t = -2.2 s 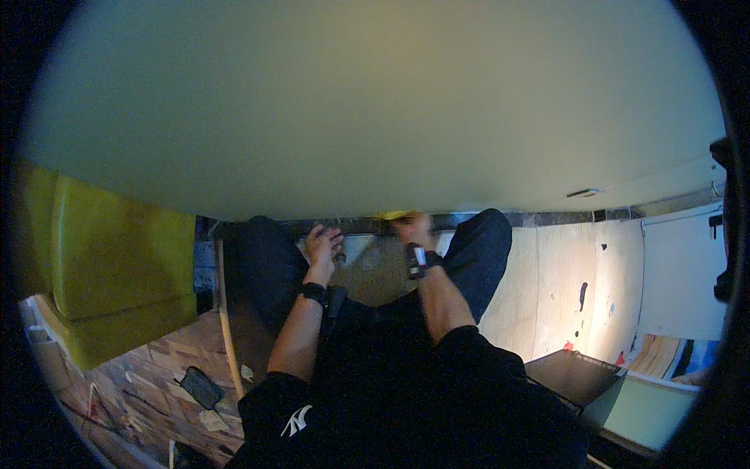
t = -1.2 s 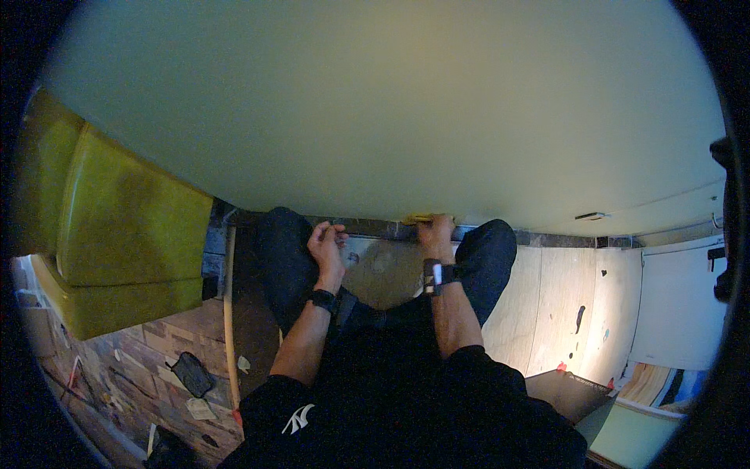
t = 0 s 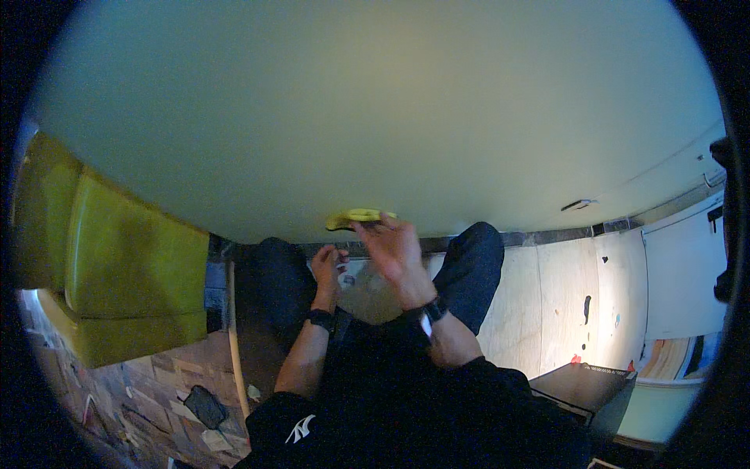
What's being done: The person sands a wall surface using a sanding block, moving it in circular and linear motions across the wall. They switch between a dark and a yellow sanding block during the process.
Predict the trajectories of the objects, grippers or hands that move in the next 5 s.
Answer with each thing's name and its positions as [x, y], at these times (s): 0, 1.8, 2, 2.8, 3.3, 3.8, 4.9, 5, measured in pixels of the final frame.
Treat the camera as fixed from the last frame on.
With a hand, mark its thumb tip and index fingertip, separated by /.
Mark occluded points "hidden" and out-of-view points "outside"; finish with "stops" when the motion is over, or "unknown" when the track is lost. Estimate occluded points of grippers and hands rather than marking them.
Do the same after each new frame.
yellow and dark sanding pad: [357, 219] [330, 179] [296, 217] [250, 186] [226, 206] [232, 222] [371, 240] [375, 238]
left hand: [333, 249]/[334, 246] [320, 252]/[323, 247] [312, 257]/[314, 253] [283, 249]/[285, 244] [288, 248]/[292, 248] [257, 274]/[256, 270] [260, 261]/[259, 254] [261, 259]/[261, 254]
right hand: [385, 214]/[372, 208] [337, 225]/[312, 207] [309, 248]/[287, 234] [271, 224]/[245, 208] [250, 237]/[225, 221] [252, 243]/[232, 234] [375, 251]/[361, 242] [377, 251]/[362, 244]

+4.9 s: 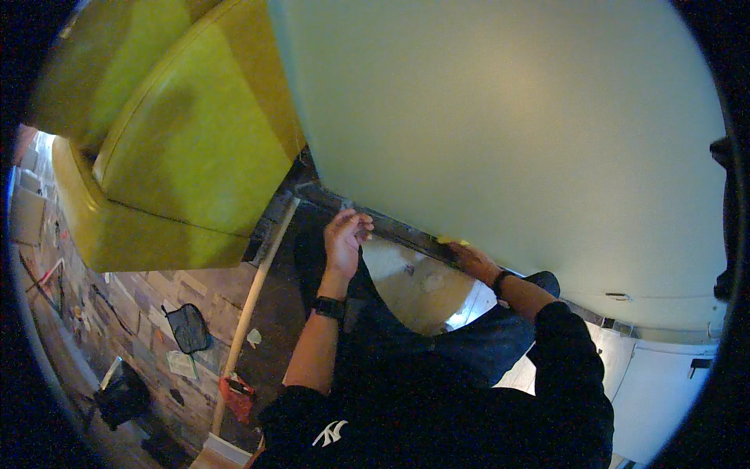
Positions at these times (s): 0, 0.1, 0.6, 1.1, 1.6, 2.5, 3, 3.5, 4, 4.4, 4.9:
yellow and dark sanding pad: [452, 244] [457, 244] [330, 171] [420, 213] [387, 186] [360, 141] [336, 130] outside [368, 132] [358, 28] [381, 11]
left hand: [352, 218]/[354, 211] [354, 217]/[354, 211] [351, 215]/[353, 208] [364, 213]/[365, 207] [377, 211]/[379, 208] [351, 140]/[340, 138] [360, 143]/[329, 124] outside [402, 153]/[374, 128] [399, 67]/[380, 32] [426, 50]/[409, 18]
right hand: [451, 256]/[442, 241] [453, 257]/[442, 244] [338, 206]/[322, 180] [434, 248]/[424, 227] [397, 226]/[392, 199] [379, 212]/[370, 187] [407, 228]/[403, 216] [405, 233]/[399, 227] [413, 246]/[409, 242] [420, 243]/[419, 238] [425, 249]/[424, 246]

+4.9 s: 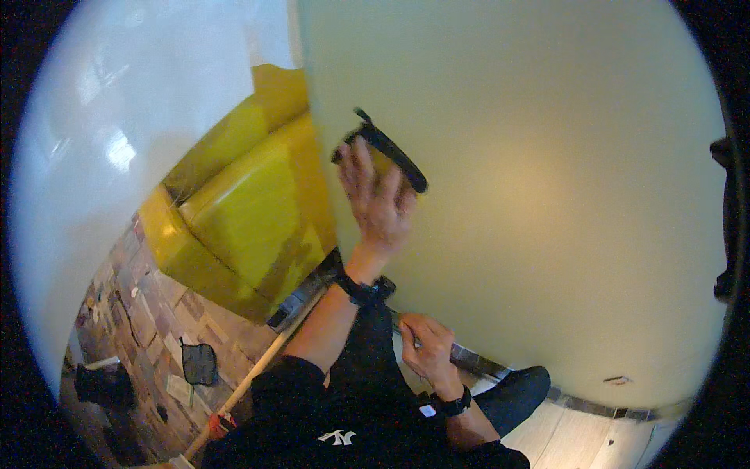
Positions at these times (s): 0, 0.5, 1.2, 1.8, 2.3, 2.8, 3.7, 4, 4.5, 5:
yellow and dark sanding pad: [381, 157] [408, 247] [395, 213] [424, 238] [498, 294] [497, 264] [595, 324] [619, 308] [644, 339] [661, 345]
left hand: [409, 183]/[396, 163] [431, 261]/[421, 244] [431, 234]/[414, 208] [450, 263]/[441, 243] [487, 314]/[500, 303] [447, 291]/[451, 294] [520, 308]/[519, 316] [549, 319]/[549, 323] [573, 344]/[580, 344] [599, 357]/[604, 355]
right hand: [407, 325]/[405, 321] [403, 332]/[406, 327] [419, 343]/[418, 339] [445, 344]/[445, 340] [500, 333]/[510, 320] [477, 283]/[469, 259] [568, 321]/[593, 314] [597, 318]/[613, 301] [624, 342]/[646, 337] [646, 344]/[664, 343]

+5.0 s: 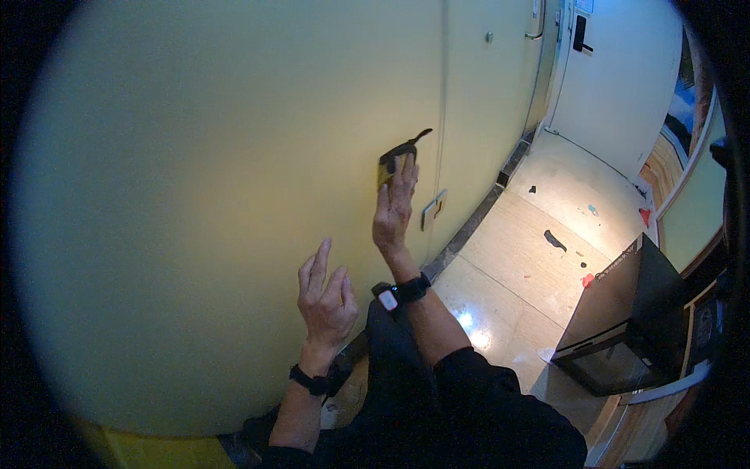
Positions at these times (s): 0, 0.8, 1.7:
yellow and dark sanding pad: [396, 163] [435, 169] [428, 132]
left hand: [341, 278]/[343, 269] [345, 277]/[347, 268] [213, 278]/[213, 268]
right hand: [383, 186]/[396, 158] [424, 178]/[440, 165] [413, 150]/[434, 134]

